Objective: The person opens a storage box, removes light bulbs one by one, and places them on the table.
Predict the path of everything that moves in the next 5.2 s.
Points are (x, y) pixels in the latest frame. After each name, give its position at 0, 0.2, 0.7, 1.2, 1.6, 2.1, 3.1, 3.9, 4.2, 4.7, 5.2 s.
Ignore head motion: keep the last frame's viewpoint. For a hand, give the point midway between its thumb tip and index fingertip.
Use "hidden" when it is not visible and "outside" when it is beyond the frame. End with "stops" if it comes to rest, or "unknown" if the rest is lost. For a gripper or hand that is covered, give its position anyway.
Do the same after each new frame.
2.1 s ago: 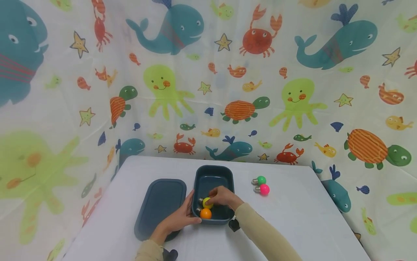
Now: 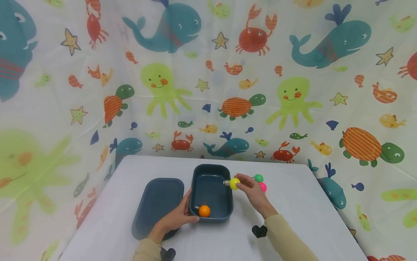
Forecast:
yellow light bulb: (234, 183) (237, 184) (245, 185) (257, 184) (263, 186) (264, 193) (267, 200) stops
right hand: (232, 179) (236, 180) (244, 181) (257, 179) (263, 182) (263, 188) (266, 194) (268, 191) (264, 183) (250, 179) (237, 178)

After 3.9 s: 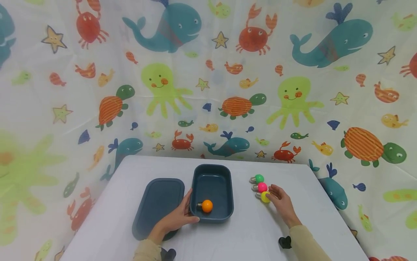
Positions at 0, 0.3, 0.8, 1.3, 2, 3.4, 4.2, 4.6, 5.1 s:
right hand: (266, 189) (262, 181) (248, 177) (235, 175) (222, 178) (210, 194) (206, 204) (204, 205) (204, 206)

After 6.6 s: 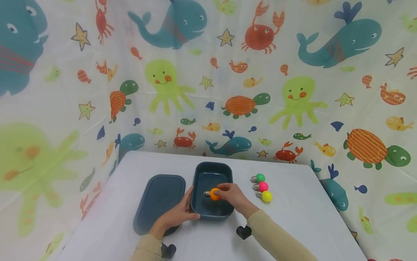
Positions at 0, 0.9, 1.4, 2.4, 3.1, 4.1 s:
orange light bulb: (214, 194) (224, 190) (231, 188) (251, 195) (260, 198) (268, 204)
right hand: (212, 191) (223, 186) (229, 185) (250, 192) (259, 196) (267, 202)

